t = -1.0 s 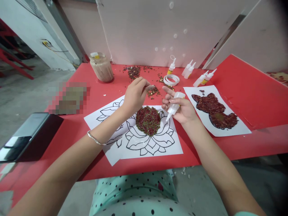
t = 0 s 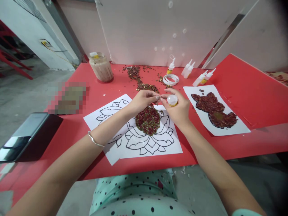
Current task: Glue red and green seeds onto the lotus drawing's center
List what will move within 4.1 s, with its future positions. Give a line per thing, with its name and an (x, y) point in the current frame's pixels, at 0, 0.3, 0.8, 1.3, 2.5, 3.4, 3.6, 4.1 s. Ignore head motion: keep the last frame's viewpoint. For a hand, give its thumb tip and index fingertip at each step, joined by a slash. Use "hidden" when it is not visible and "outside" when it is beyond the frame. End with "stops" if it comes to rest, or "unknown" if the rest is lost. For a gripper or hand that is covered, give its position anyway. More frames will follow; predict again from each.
white glue bottle with yellow label: (172, 101) (172, 101) (171, 102) (173, 102) (177, 100) (169, 96) (170, 97) (169, 98)
left hand: (160, 98)/(161, 101) (160, 100)/(162, 102) (160, 101)/(163, 104) (160, 100)/(162, 103) (160, 103)/(157, 105) (169, 110)/(172, 111) (170, 110)/(172, 111) (170, 102)/(171, 99)
right hand: (161, 100)/(164, 91) (163, 100)/(164, 94) (163, 102)/(167, 99) (165, 100)/(168, 96) (172, 95)/(179, 92) (176, 89)/(159, 91) (174, 94)/(162, 91) (166, 103)/(164, 98)

